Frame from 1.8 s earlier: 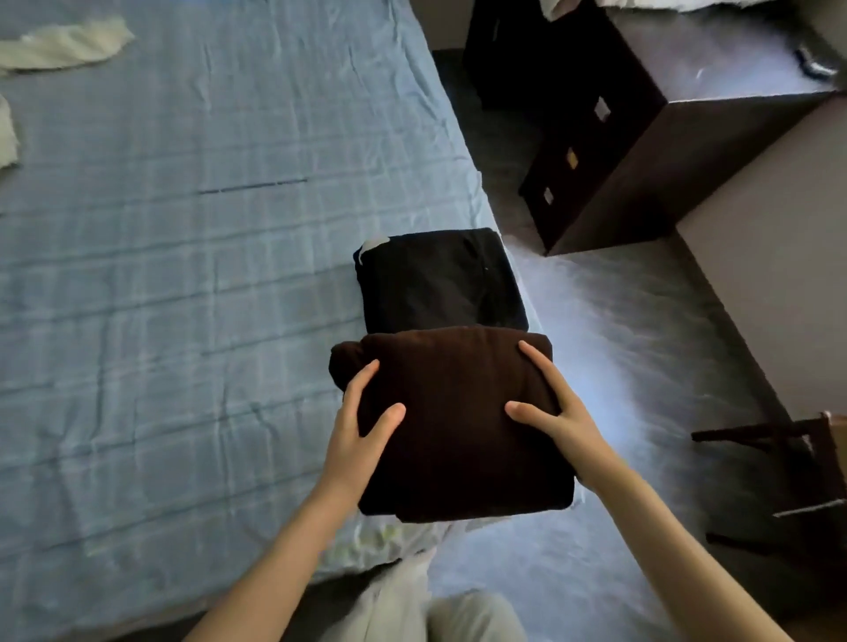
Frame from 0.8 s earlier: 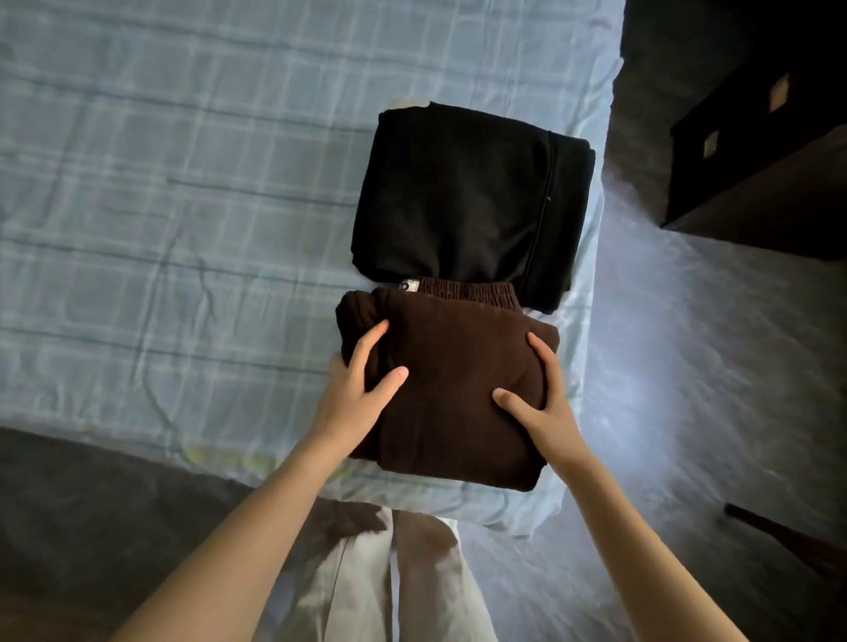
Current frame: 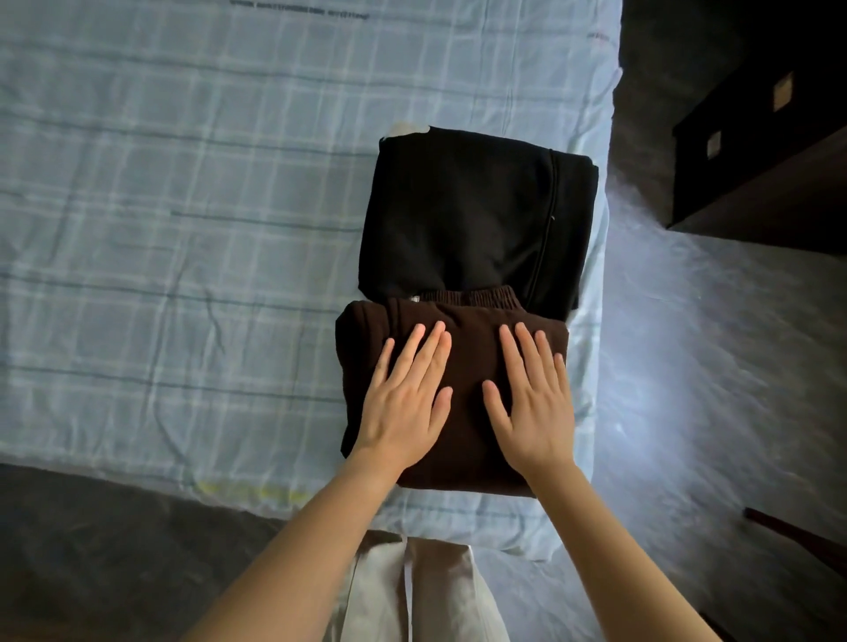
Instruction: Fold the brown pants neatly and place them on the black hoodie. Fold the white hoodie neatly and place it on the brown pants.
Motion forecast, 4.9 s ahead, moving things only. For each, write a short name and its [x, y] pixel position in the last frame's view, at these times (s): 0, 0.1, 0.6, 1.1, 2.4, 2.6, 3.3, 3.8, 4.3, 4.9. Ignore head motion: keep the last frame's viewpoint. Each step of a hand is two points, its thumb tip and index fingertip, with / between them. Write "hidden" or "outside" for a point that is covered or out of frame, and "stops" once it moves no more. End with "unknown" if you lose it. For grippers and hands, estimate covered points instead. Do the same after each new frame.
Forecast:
folded brown pants: [454, 393] [440, 414] stops
left hand: [443, 384]/[438, 334] [440, 384]/[437, 334] [442, 387]/[438, 336] [433, 571]/[438, 433] unknown
right hand: [491, 378]/[511, 330] [488, 379]/[507, 330] [490, 379]/[501, 329] [624, 527]/[639, 408] unknown

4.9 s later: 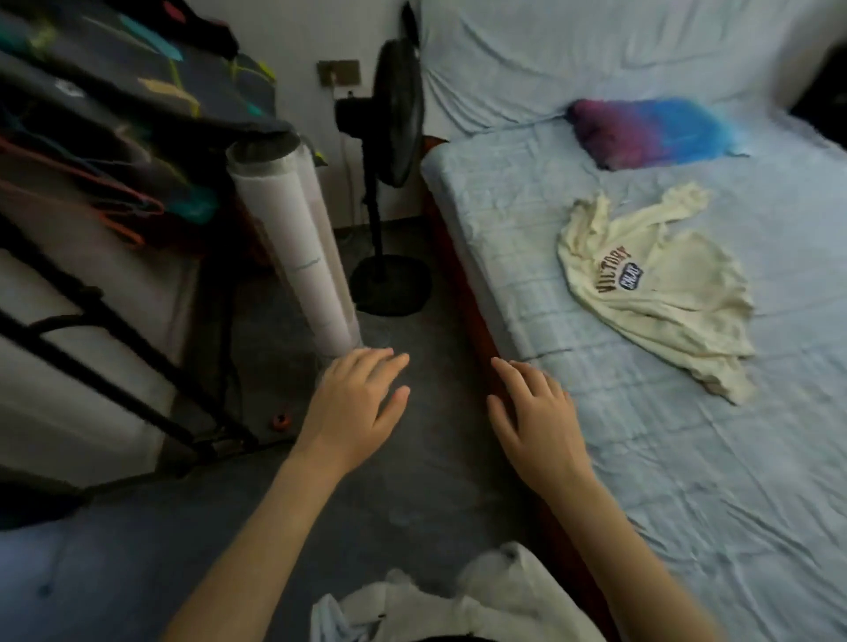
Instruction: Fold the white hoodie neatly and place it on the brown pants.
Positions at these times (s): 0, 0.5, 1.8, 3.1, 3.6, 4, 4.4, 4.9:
white printed hoodie: [655, 285] [655, 285] [655, 285] [643, 281] [654, 269] [686, 296] [738, 385] [720, 387]
left hand: [403, 384]/[402, 359] [515, 258]/[517, 258] [640, 230]/[659, 227] [691, 269]/[702, 272] [715, 277]/[711, 275] [784, 318]/[783, 314] outside [817, 457]/[846, 459]
right hand: [494, 397]/[497, 359] [571, 290]/[582, 279] [654, 248]/[670, 248] [699, 304]/[719, 304] [695, 318]/[713, 298] [718, 357]/[734, 363] outside [780, 462]/[804, 470]

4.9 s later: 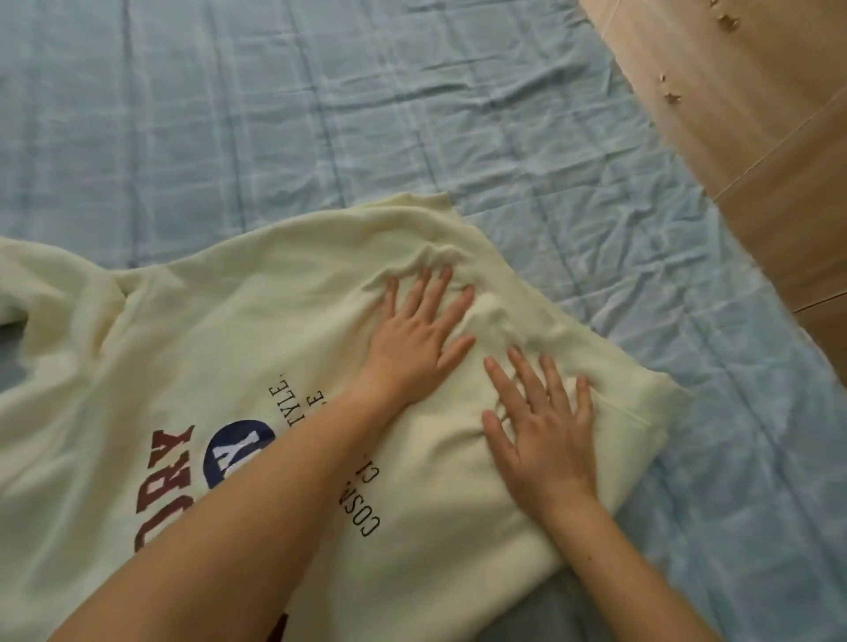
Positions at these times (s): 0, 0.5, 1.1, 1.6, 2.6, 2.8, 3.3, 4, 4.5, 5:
white printed hoodie: [304, 443] [241, 502] [172, 470] [203, 438] outside [239, 547] [252, 587] [259, 525] [259, 525] [108, 605]
left hand: [466, 336]/[464, 290] outside outside/[17, 577] [159, 612]/[184, 508] outside outside outside outside outside outside
right hand: [487, 417]/[490, 368] outside [296, 515]/[296, 488] outside/[289, 639] outside outside outside outside outside/[56, 614] outside

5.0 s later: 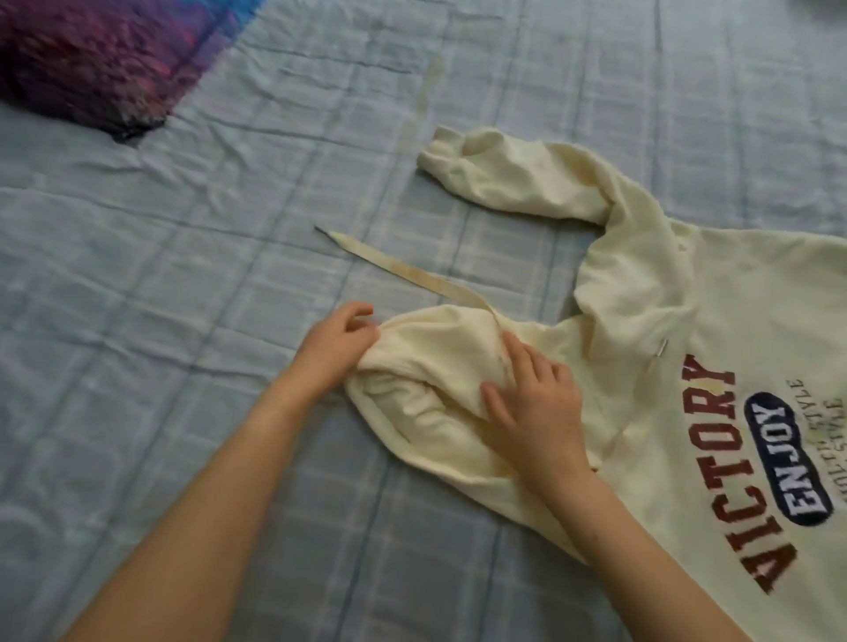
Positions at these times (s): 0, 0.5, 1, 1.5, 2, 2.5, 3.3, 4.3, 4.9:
white printed hoodie: [728, 450] [711, 440] [720, 430] [742, 386] [734, 374] [738, 325] [709, 237] [722, 189] [728, 216]
left hand: [375, 326]/[378, 311] [328, 389]/[320, 414] [474, 419]/[479, 396] [576, 178]/[562, 179] [602, 178]/[592, 182] [545, 164]/[557, 151] [556, 81]/[495, 88] [503, 108]/[492, 85] [597, 186]/[602, 156]
right hand: [486, 389]/[509, 337] [430, 371]/[424, 339] [607, 333]/[619, 291] [595, 288]/[605, 252] [596, 290]/[603, 254] [611, 290]/[611, 260] [605, 299]/[600, 270] stops

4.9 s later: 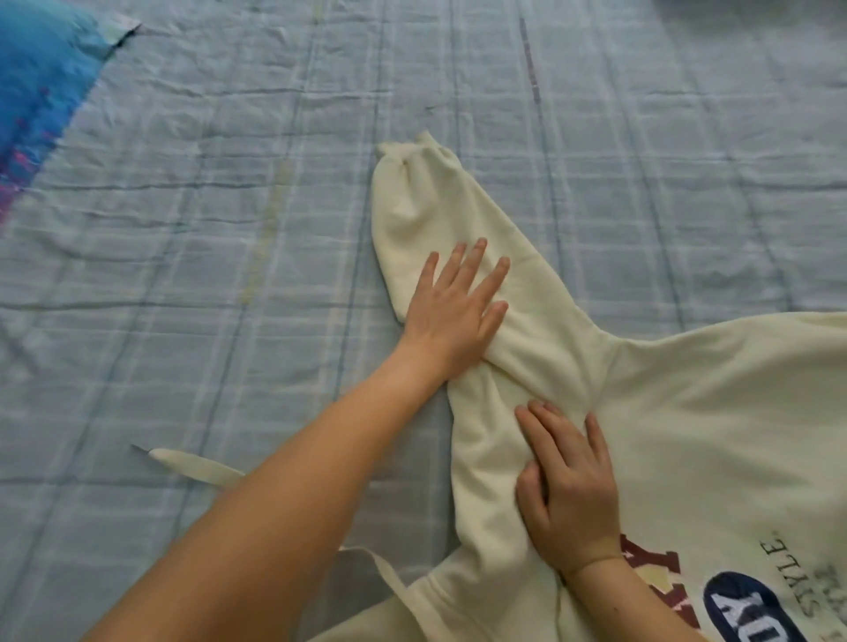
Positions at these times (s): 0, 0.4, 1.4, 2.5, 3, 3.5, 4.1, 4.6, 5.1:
white printed hoodie: [662, 529] [662, 529] outside outside outside outside outside outside outside
left hand: [497, 303]/[496, 259] [488, 314]/[493, 272] [551, 353]/[601, 254] outside outside outside outside outside [783, 631]/[734, 626]
right hand: [533, 460]/[522, 411] [526, 395]/[524, 338] [678, 258]/[730, 138] outside outside outside outside outside outside

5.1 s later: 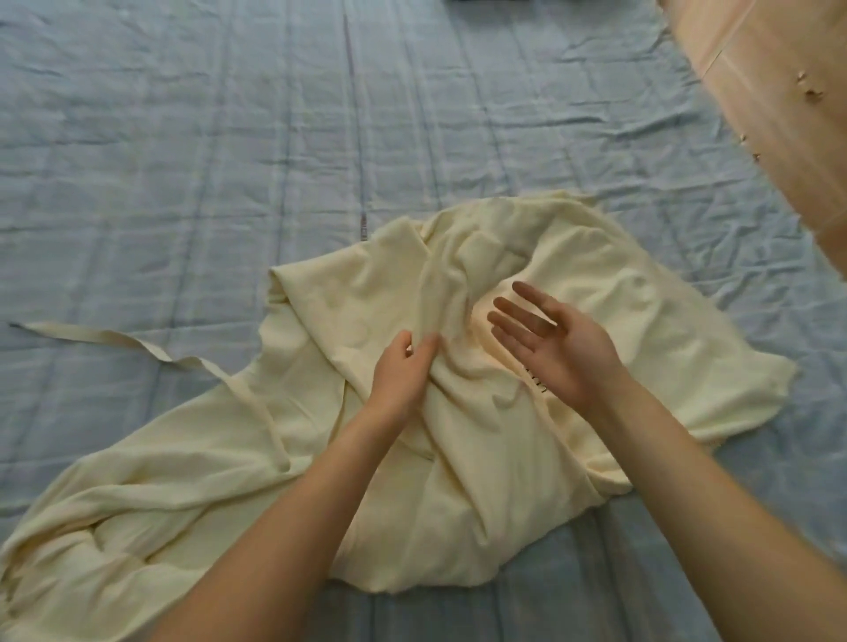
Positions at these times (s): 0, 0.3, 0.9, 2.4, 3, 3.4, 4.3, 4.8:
left hand: [435, 332]/[429, 352] [421, 332]/[432, 342] [421, 304]/[416, 319] [476, 508]/[463, 523] [433, 442]/[425, 462] [470, 339]/[459, 299] [188, 492]/[176, 447] [19, 574]/[16, 534]
right hand: [533, 313]/[513, 294] [470, 326]/[480, 298] [495, 285]/[502, 313] [573, 459]/[582, 488] [552, 390]/[558, 405] [476, 327]/[471, 286] [296, 441]/[283, 393] [203, 506]/[193, 457]

